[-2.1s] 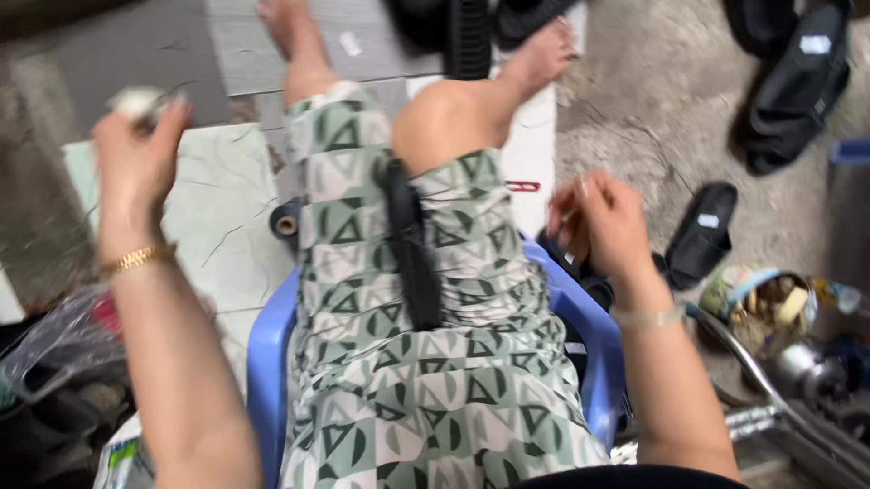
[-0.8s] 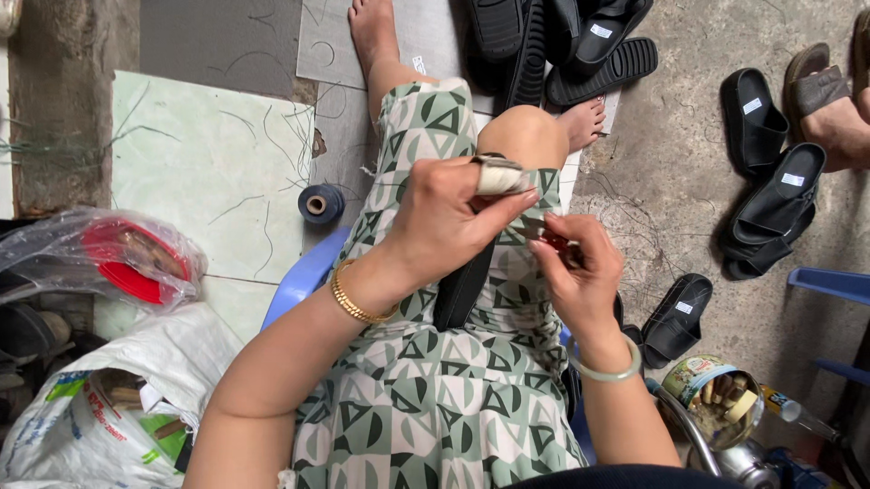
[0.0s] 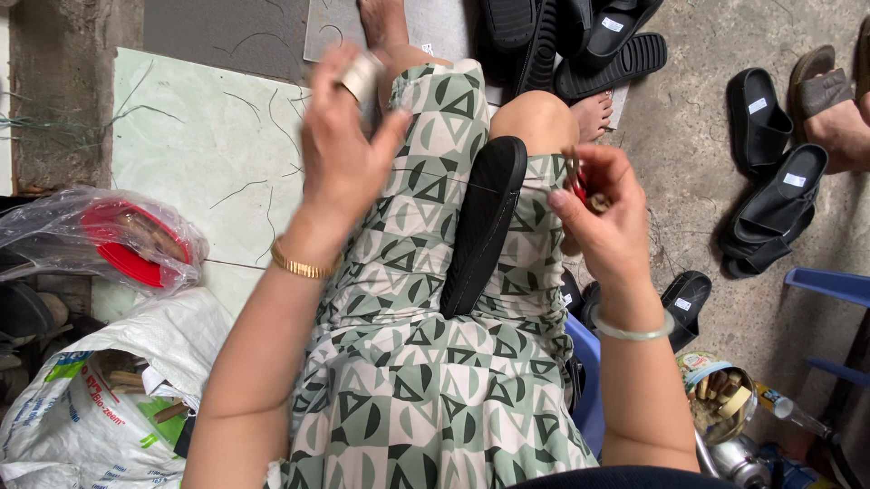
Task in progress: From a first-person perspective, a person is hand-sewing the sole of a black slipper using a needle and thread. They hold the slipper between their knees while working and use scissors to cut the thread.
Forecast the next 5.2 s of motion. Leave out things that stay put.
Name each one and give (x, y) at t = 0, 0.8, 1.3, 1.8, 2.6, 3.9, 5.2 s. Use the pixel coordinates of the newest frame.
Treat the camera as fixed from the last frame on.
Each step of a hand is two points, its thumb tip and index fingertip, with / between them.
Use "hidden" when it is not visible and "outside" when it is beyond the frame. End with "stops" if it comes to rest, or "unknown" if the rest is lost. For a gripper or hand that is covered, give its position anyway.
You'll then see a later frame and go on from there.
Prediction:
black slipper: (484, 224) (534, 216) (538, 215) (564, 230) (532, 235) hidden hidden
red thread snips: (579, 187) (654, 198) (658, 199) (639, 259) (650, 199) (794, 379) (542, 220)
wooden-handled sewing awl: (587, 217) (590, 269) (595, 269) (614, 270) (640, 272) hidden hidden
left hand: (419, 123)/(389, 71) (586, 233)/(579, 243) (591, 224)/(579, 240) (603, 242)/(596, 246) (628, 322)/(594, 313) (429, 213)/(413, 221) (433, 222)/(411, 232)
right hand: (548, 193)/(568, 158) (617, 224)/(605, 192) (622, 223)/(610, 192) (640, 266)/(657, 263) (641, 225)/(644, 197) (774, 389)/(783, 385) (579, 233)/(571, 228)

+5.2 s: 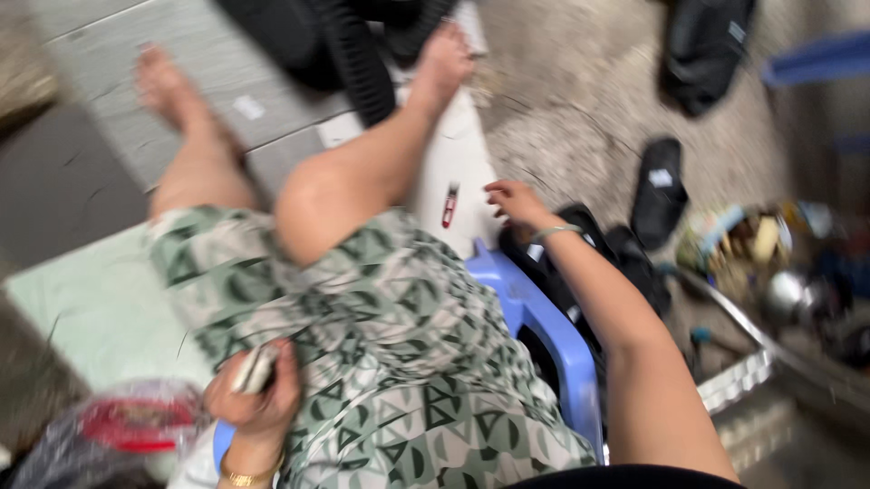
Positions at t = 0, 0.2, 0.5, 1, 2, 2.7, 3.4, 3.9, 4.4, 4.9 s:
black slipper: (360, 68) (360, 68) (360, 68) (350, 12) (267, 238) (294, 257) (314, 238) (304, 246) (301, 243) (289, 249)
wooden-handled sewing awl: hidden (482, 151) (333, 46) (343, 117) (378, 350) (401, 364) (339, 380) (332, 378) (365, 371) (330, 364)
left hand: (286, 351)/(273, 371) (284, 355)/(275, 383) (277, 355)/(267, 381) (274, 319)/(268, 348) (307, 406)/(272, 410) (350, 394)/(290, 383) (373, 367)/(287, 338) (325, 364)/(283, 340) (327, 364)/(288, 336) (311, 374)/(271, 348)
right hand: (492, 199)/(484, 194) (453, 118)/(449, 121) (323, 82)/(353, 35) (337, 76)/(359, 20) (329, 321)/(319, 268) (416, 372)/(377, 352) (383, 402)/(326, 379) (375, 402)/(321, 378) (406, 391)/(329, 368) (358, 381)/(328, 376)

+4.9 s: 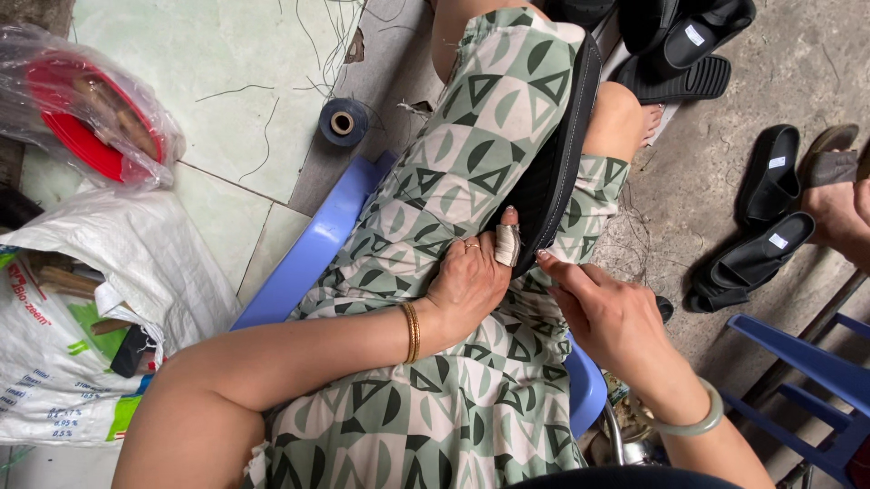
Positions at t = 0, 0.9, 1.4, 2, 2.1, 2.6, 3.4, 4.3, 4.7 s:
black slipper: (557, 156) (619, 204) (619, 204) (619, 204) (619, 204) (619, 204) (619, 204) (619, 204) (600, 192)
wooden-handled sewing awl: (549, 268) (584, 290) (559, 317) (586, 319) (683, 368) (582, 355) outside hidden hidden
dark sewing thread: hidden hidden hidden (521, 282) (620, 327) (334, 273) (370, 214) hidden hidden
left hand: (493, 258)/(514, 213) (543, 357)/(560, 323) (514, 303)/(515, 286) (483, 290)/(515, 242) (421, 258)/(444, 223) (119, 195)/(107, 177) (255, 201)/(247, 207) (481, 283)/(516, 206) (520, 330)/(564, 233)
right hand: (558, 297)/(542, 274) (579, 293)/(575, 291) (555, 328)/(576, 299) (608, 368)/(598, 308) (671, 400)/(661, 344) (561, 350)/(554, 353) outside outside (705, 307)/(716, 280)

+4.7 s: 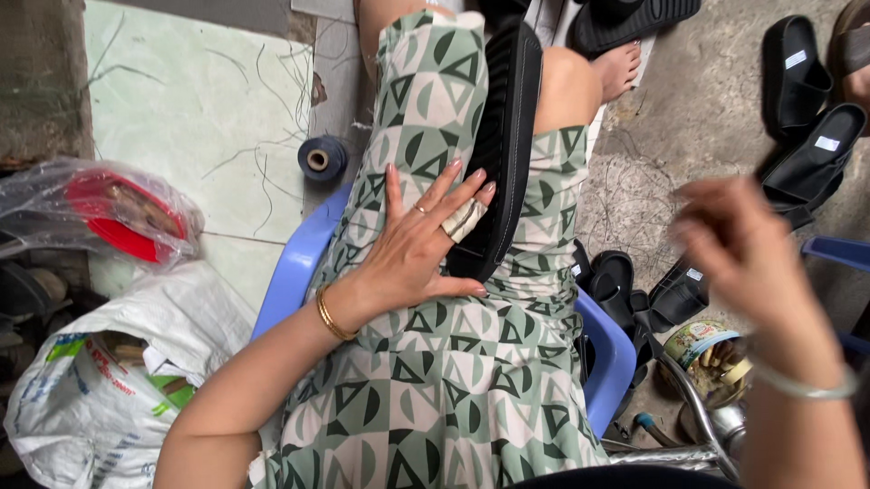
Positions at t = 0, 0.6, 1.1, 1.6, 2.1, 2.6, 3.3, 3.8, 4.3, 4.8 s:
black slipper: (500, 149) (505, 146) (501, 148) (506, 142) (499, 132) (504, 152) (508, 153) (520, 152) (499, 145) (499, 145)
wooden-handled sewing awl: hidden (562, 294) (528, 270) (547, 266) (518, 254) (520, 265) (564, 369) (518, 287) (541, 298) (567, 312)
left hand: (485, 303)/(489, 199) (491, 303)/(502, 196) (493, 301)/(503, 196) (497, 294)/(512, 199) (503, 283)/(506, 188) (475, 308)/(473, 305) (494, 288)/(448, 286) (498, 296)/(468, 240) (434, 261)/(467, 257) (337, 36)/(335, 61)
right hand: (683, 233)/(686, 203) (568, 306)/(555, 274) (550, 304)/(523, 258) (552, 299)/(530, 238) (521, 278)/(526, 232) (518, 278)/(512, 234) (582, 376)/(584, 371) (516, 300)/(522, 293) unknown

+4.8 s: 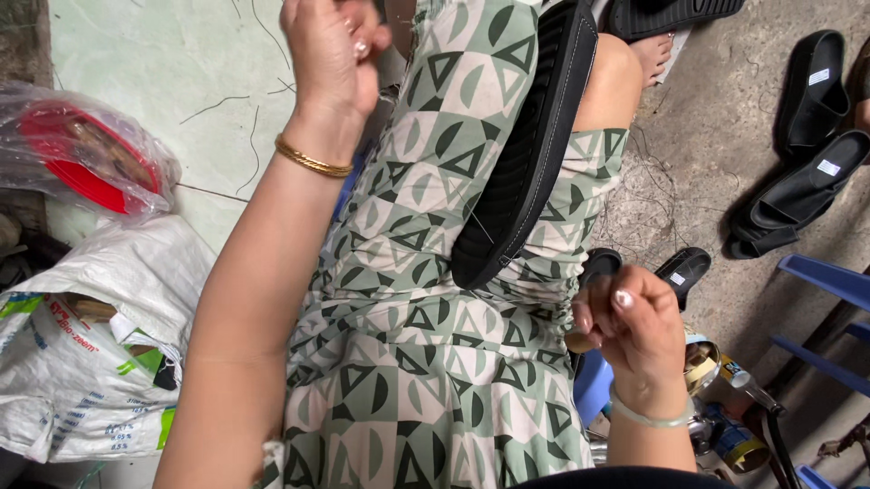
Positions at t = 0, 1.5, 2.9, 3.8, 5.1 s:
wooden-handled sewing awl: (582, 337) (578, 279) (631, 300) hidden (547, 264)
left hand: outside/(351, 14) (504, 295)/(540, 177) (471, 256)/(440, 257) (299, 112)/(314, 118) (501, 287)/(531, 163)
right hand: (619, 297)/(624, 321) (574, 301)/(540, 254) (641, 340)/(638, 294) unknown

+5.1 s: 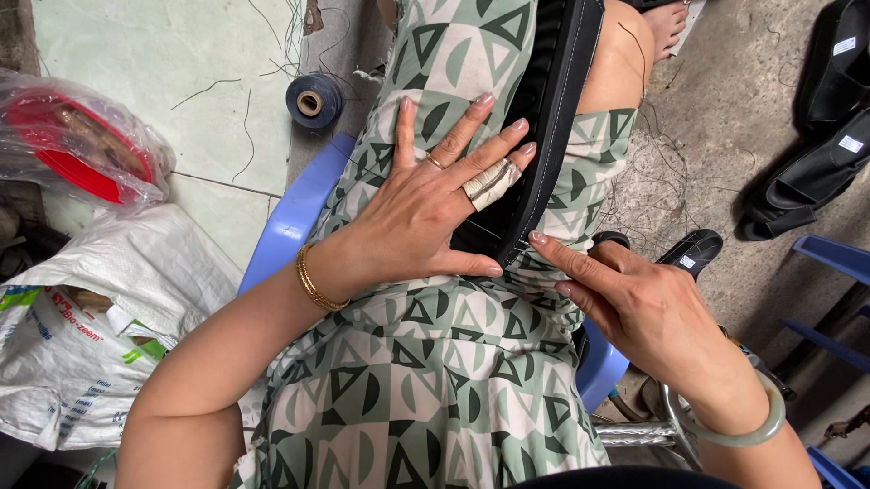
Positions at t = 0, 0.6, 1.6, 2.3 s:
wooden-handled sewing awl: (551, 261) (542, 252) (569, 264) (570, 272)
left hand: (502, 285)/(533, 155) (502, 278)/(503, 191) (479, 264)/(476, 222) (528, 289)/(485, 213)
right hand: (567, 294)/(542, 243) (543, 272)/(541, 208) (575, 290)/(562, 232) (577, 274)/(557, 255)

